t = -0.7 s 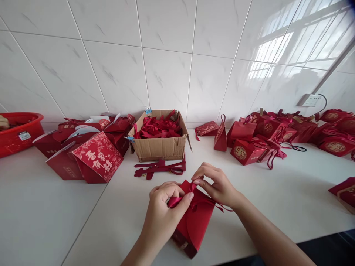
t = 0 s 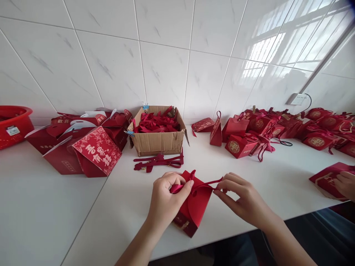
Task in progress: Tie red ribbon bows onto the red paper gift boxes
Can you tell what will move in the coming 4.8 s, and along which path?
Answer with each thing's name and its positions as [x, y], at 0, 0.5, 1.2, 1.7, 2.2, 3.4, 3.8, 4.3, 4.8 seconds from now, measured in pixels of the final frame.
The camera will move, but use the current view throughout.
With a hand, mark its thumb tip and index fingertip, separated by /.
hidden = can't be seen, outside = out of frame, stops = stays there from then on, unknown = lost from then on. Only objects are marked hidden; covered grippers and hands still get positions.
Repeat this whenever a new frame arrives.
red satin ribbon: [194, 185] [191, 186] [192, 188] [194, 190] [196, 192] [199, 192] [197, 190] [193, 194] [191, 193]
left hand: [189, 181]/[173, 194] [188, 181]/[173, 195] [190, 183]/[171, 194] [192, 184]/[172, 193] [193, 186]/[177, 197] [195, 187]/[176, 198] [184, 179]/[180, 200] [173, 191]/[178, 201] [168, 192]/[173, 194]
right hand: [218, 194]/[219, 194] [203, 232]/[211, 249] [221, 208]/[217, 207] [197, 183]/[198, 183] [202, 180]/[204, 180] [203, 178]/[205, 178] [204, 166]/[201, 164] [223, 225]/[187, 170] [221, 225]/[184, 175]

